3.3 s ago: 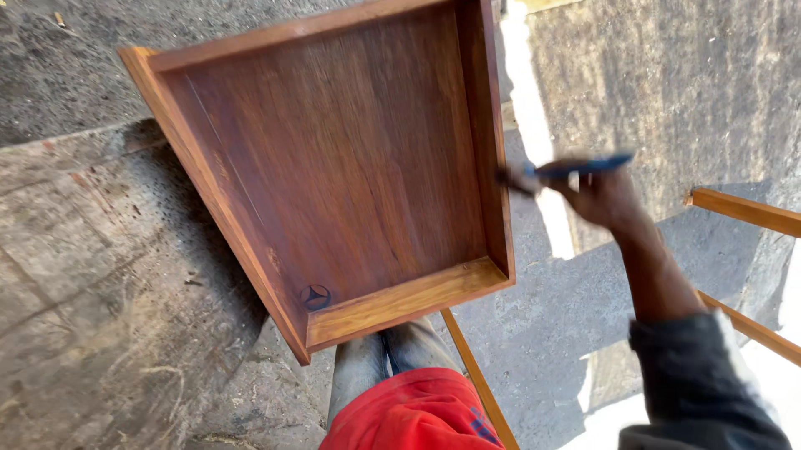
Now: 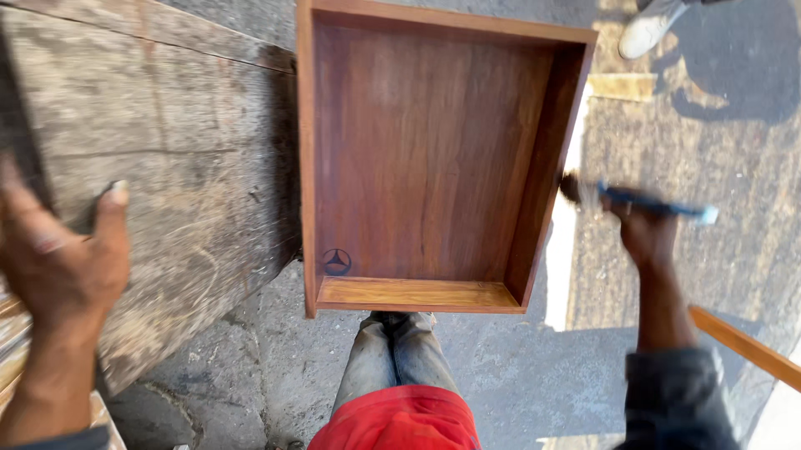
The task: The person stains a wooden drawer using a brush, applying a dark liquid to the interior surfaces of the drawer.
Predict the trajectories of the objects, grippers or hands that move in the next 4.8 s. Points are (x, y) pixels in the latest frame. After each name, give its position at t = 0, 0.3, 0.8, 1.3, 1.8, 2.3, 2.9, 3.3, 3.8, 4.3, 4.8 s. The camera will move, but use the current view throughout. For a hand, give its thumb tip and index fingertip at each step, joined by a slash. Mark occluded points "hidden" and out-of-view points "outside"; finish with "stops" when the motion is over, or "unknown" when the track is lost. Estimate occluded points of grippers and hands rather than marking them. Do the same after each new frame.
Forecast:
blue-handled paintbrush: (619, 198) (568, 317) (521, 377) outside outside outside outside outside outside (688, 297) (604, 235)
left hand: (109, 187)/(22, 173) (97, 189)/outside (90, 204)/outside (93, 346)/(31, 313) (103, 362)/(27, 350) (100, 341)/(22, 332) (270, 447)/(228, 449) outside (666, 404)/(639, 400) (609, 333)/(599, 323) (497, 283)/(477, 301)
right hand: (608, 194)/(610, 191) (569, 322)/(573, 307) (524, 388)/(534, 368) outside outside outside outside outside outside (694, 292)/(681, 289) (610, 236)/(607, 232)

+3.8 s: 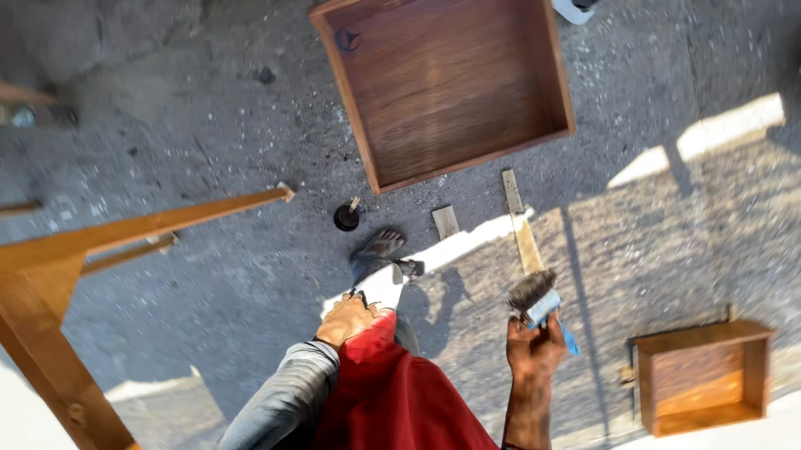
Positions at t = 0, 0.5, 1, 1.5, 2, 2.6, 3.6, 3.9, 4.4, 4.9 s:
blue-handled paintbrush: (543, 310) (462, 263) (447, 261) (347, 229) (336, 221) (337, 226) (459, 253) (447, 118) (488, 113) (440, 125)
wooden stirring stick: (353, 206) (353, 206) (353, 206) (336, 247) (340, 247) (338, 249) (340, 242) stops
left hand: (376, 304)/(361, 302) (387, 282)/(388, 280) (368, 218)/(345, 209) (334, 248)/(329, 247) (339, 250)/(332, 251) (337, 255)/(331, 254) (391, 297)/(385, 299) (437, 263)/(408, 270) (418, 230)/(390, 243) (416, 215)/(397, 233)
right hand: (552, 319)/(550, 312) (468, 261)/(465, 256) (449, 264)/(451, 262) (349, 231)/(346, 228) (337, 227)/(334, 225) (336, 230)/(332, 228) (462, 250)/(464, 251) (435, 130)/(443, 132) (472, 132)/(486, 130) (426, 139)/(434, 139)

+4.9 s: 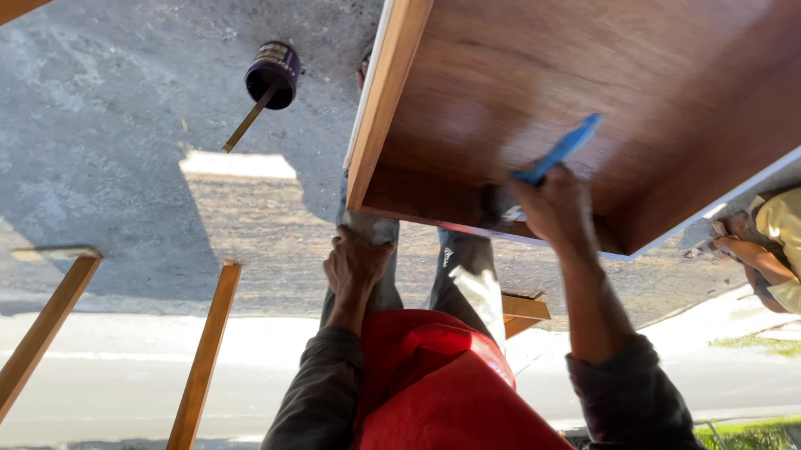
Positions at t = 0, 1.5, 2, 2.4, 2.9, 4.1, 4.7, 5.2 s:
blue-handled paintbrush: (532, 177) (600, 198) (646, 199) (516, 160) (488, 160) (416, 147) (408, 115) (423, 158)
left hand: (394, 246)/(351, 238) (410, 246)/(366, 240) (416, 249)/(370, 242) (422, 250)/(376, 240) (424, 255)/(387, 253) (435, 270)/(402, 265) (433, 269)/(403, 266) (437, 269)/(409, 270)
right hand: (494, 176)/(504, 185) (572, 204)/(582, 201) (630, 208)/(637, 215) (518, 179)/(519, 169) (476, 186)/(492, 169) (387, 151)/(399, 140) (392, 151)/(396, 134) (424, 176)/(418, 160)

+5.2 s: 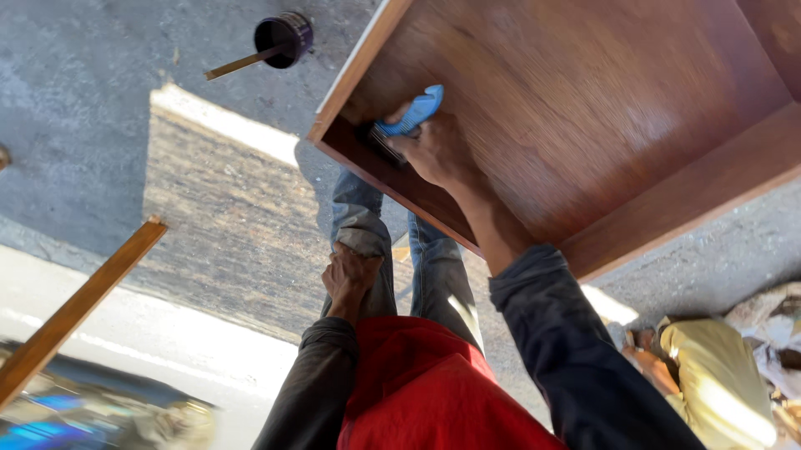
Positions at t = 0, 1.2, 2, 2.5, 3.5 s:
blue-handled paintbrush: (397, 125) (571, 223) (655, 159) (563, 246) (383, 226)
left hand: (374, 258)/(346, 254) (395, 261)/(356, 253) (393, 261)/(347, 251) (386, 258)/(345, 251) (332, 263)/(297, 238)
right hand: (392, 142)/(392, 126) (543, 237)/(555, 241) (650, 181)/(662, 174) (548, 244)/(561, 251) (387, 232)/(389, 227)

